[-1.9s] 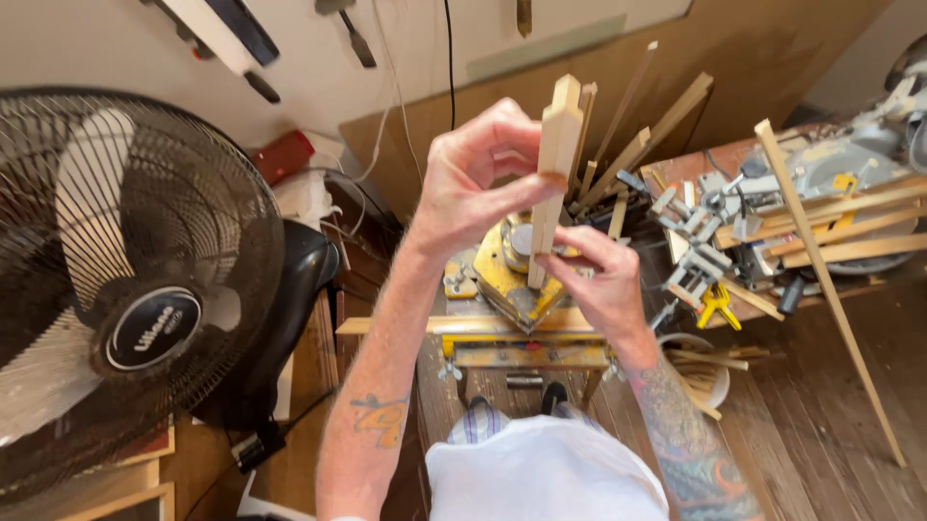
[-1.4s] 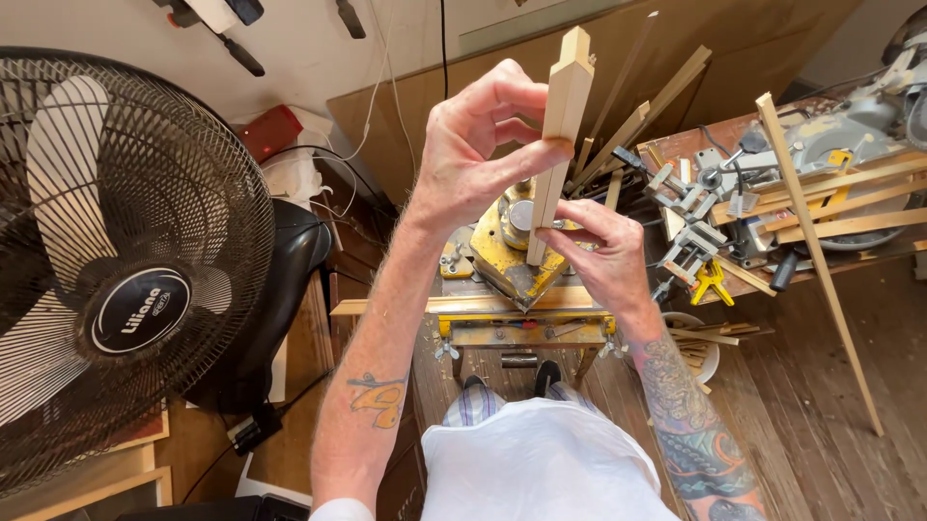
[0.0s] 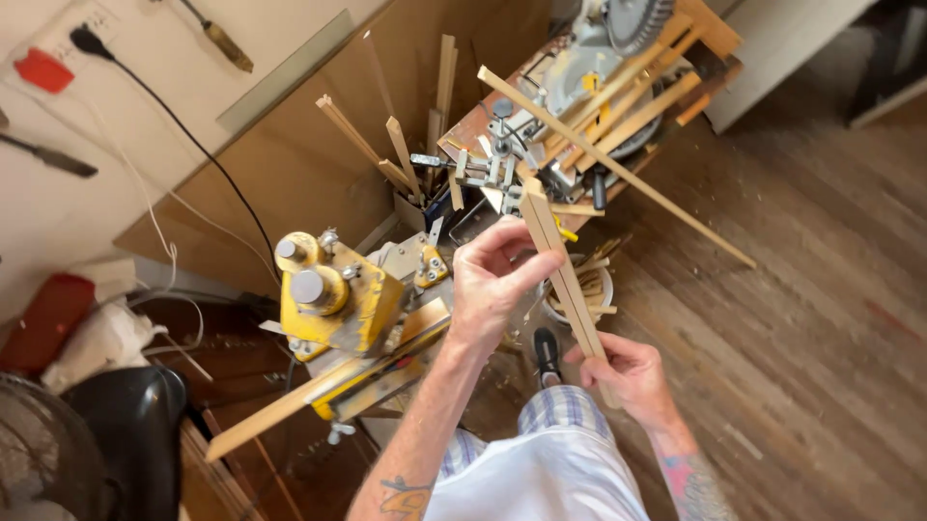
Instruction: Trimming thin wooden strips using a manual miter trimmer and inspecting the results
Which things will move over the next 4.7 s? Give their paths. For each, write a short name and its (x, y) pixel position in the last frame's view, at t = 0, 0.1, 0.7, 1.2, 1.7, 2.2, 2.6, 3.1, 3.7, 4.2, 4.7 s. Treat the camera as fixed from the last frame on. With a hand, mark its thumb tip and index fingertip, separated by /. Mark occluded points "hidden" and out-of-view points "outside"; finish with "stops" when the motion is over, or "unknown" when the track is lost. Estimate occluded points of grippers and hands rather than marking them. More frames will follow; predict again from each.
short mitered wooden strip: (559, 289) (572, 262) (483, 259) (356, 377) (493, 351) (724, 164) (670, 79) hidden hidden hidden hidden
short mitered wooden strip: (571, 285) (584, 258) (491, 250) (419, 285) (689, 237) (777, 263) (694, 110) (652, 102) (697, 102) (616, 145) (607, 130)
left hand: (567, 260)/(548, 226) (590, 234)/(568, 202) (457, 217)/(420, 200) (312, 327)/(274, 302) (622, 328)/(626, 322) (724, 290)/(766, 260) (613, 288)/(611, 272) (608, 299)/(606, 288) (617, 284)/(613, 279) (598, 312)/(595, 304) (582, 336)/(579, 327)
right hand: (582, 362)/(578, 336) (589, 337)/(584, 322) (540, 311)/(511, 303) (467, 357)/(440, 348) (654, 318)/(640, 308) (724, 303)/(713, 289) (640, 114)/(643, 113) (606, 98)/(610, 99) (654, 139)/(651, 137) (628, 167)/(629, 150) (620, 160)/(622, 156)

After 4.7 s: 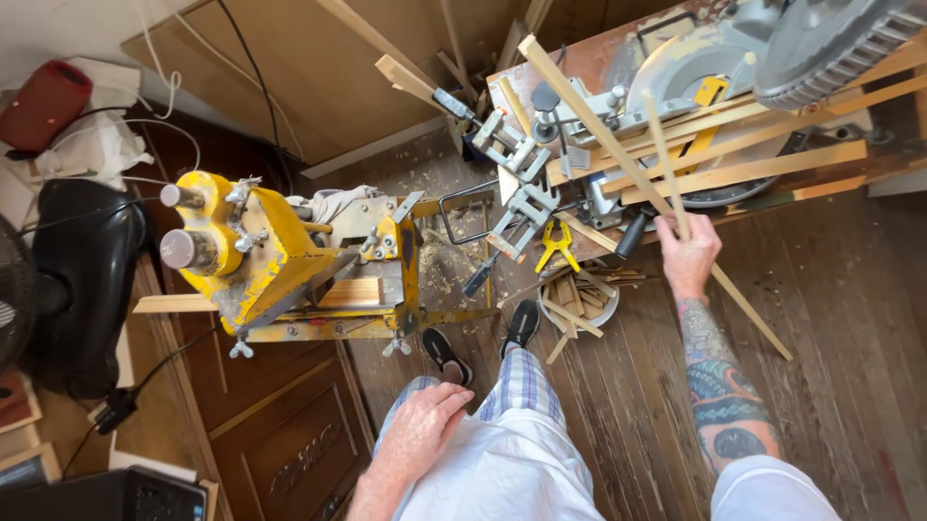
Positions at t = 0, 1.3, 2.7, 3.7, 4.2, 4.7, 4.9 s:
short mitered wooden strip: (668, 174) (560, 344) outside outside outside outside outside
long thin wooden strip: (655, 198) (554, 340) outside outside outside (541, 495) (528, 507)
left hand: (463, 411)/(471, 396) (358, 461)/(312, 405) outside outside outside outside/(110, 502) outside
right hand: (660, 219)/(665, 216) (570, 380)/(562, 364) outside outside outside outside outside

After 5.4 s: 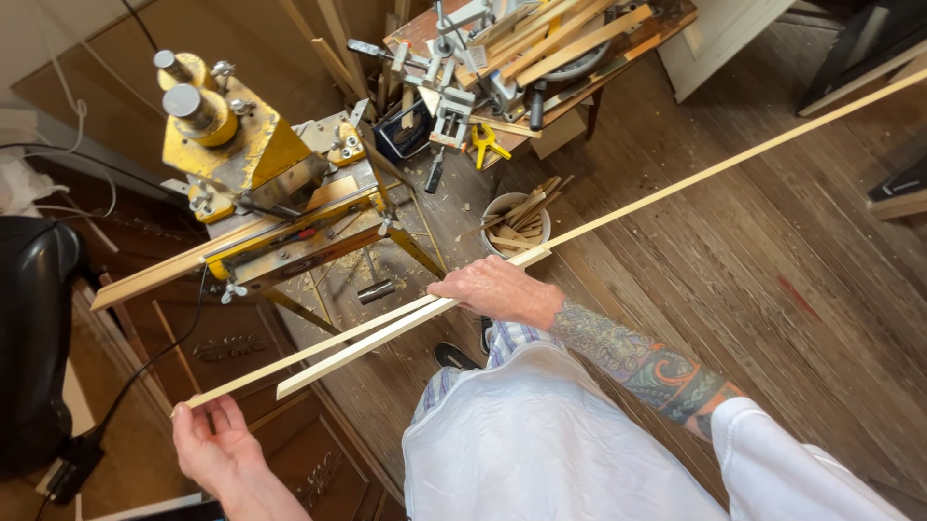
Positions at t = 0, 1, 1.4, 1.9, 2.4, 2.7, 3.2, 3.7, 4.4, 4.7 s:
short mitered wooden strip: (413, 320) (413, 343) (454, 316) (462, 303) (437, 327) (445, 322) (460, 316) (481, 298) (529, 222) (459, 74)
long thin wooden strip: (558, 240) (482, 300) (489, 295) (484, 282) (481, 291) (478, 290) (478, 295) (462, 291) (510, 218) (543, 174)
left hand: (184, 406)/(182, 406) (151, 446)/(175, 425) (142, 453)/(167, 428) (155, 431)/(168, 415) (138, 466)/(153, 449) (139, 461)/(156, 442) (132, 432)/(148, 408) (124, 388)/(136, 362) (370, 281)/(361, 283) (400, 241)/(393, 247)
right hand: (469, 289)/(443, 292) (434, 338)/(416, 333) (478, 315)/(460, 311) (483, 296)/(471, 295) (460, 315)/(436, 313) (466, 312)/(441, 308) (481, 307)/(455, 299) (502, 294)/(478, 283) (548, 212)/(529, 199) (494, 104)/(492, 89)

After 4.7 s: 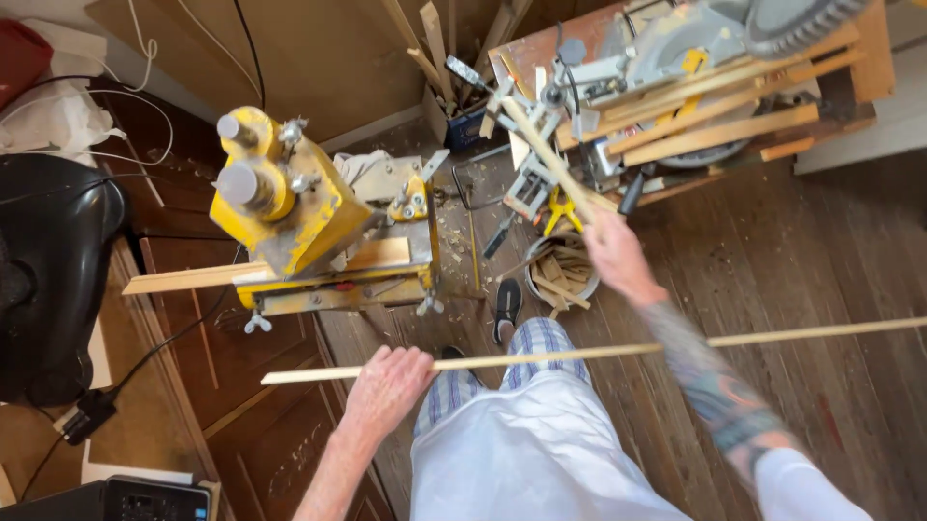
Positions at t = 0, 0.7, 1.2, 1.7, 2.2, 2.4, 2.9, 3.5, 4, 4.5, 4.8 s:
short mitered wooden strip: (555, 164) (538, 134) stops
long thin wooden strip: (608, 350) (571, 264) (556, 250) (568, 275) (559, 298) (560, 301) (552, 303) (551, 244) (554, 229) (546, 216) (538, 209)
small wooden offcut: hidden hidden hidden (389, 286) (389, 286) (385, 284) (262, 339) hidden hidden hidden hidden
left hand: (429, 366)/(419, 375) (470, 285)/(460, 296) (464, 269)/(473, 248) (367, 293)/(363, 285) (369, 296)/(361, 296) (370, 298)/(368, 291) (247, 349)/(255, 338) (360, 268)/(363, 257) (390, 254)/(390, 240) (396, 244)/(394, 230) (394, 240)/(394, 233)
right hand: (582, 227)/(586, 201) (559, 240)/(555, 244) (599, 245)/(605, 253) (603, 271)/(611, 273) (590, 295)/(596, 294) (589, 299)/(596, 299) (596, 298)/(600, 293) (622, 250)/(627, 247) (618, 233)/(623, 231) (608, 217)/(612, 221) (597, 207)/(603, 217)

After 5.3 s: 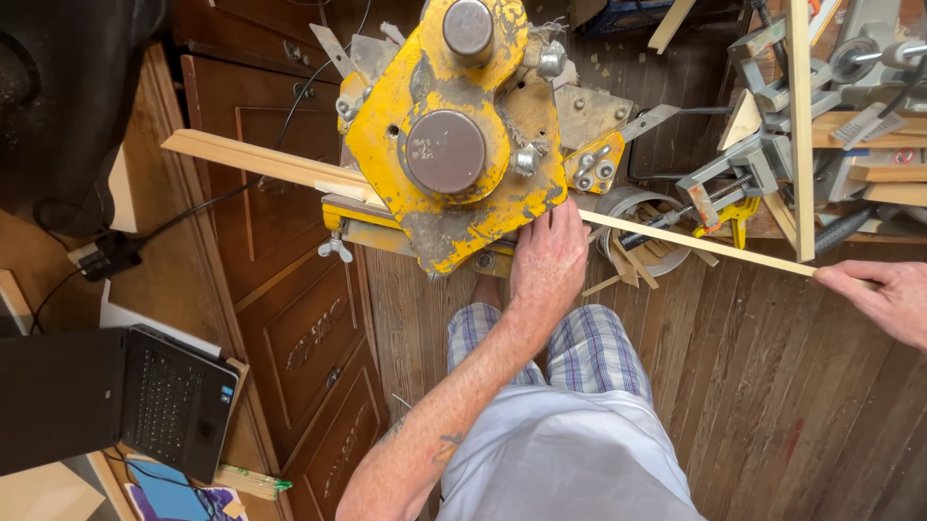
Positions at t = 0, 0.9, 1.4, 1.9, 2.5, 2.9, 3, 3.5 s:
long thin wooden strip: (768, 260) (788, 246) (741, 245) (757, 250) (767, 256) (770, 268) (777, 270) (720, 278)
left hand: (579, 227)/(565, 204) (601, 253)/(575, 194) (593, 261)/(569, 201) (585, 261)/(566, 202) (564, 263)/(564, 204) (556, 242)/(563, 202) (562, 231)/(563, 203) (561, 235)/(560, 212)
right hand: (823, 275)/(817, 284) (625, 223)/(622, 199) (579, 207)/(573, 198) (576, 211)/(566, 206) (566, 215)/(560, 194) (539, 242)/(561, 191) (530, 242)/(560, 192) (523, 237)/(541, 206)

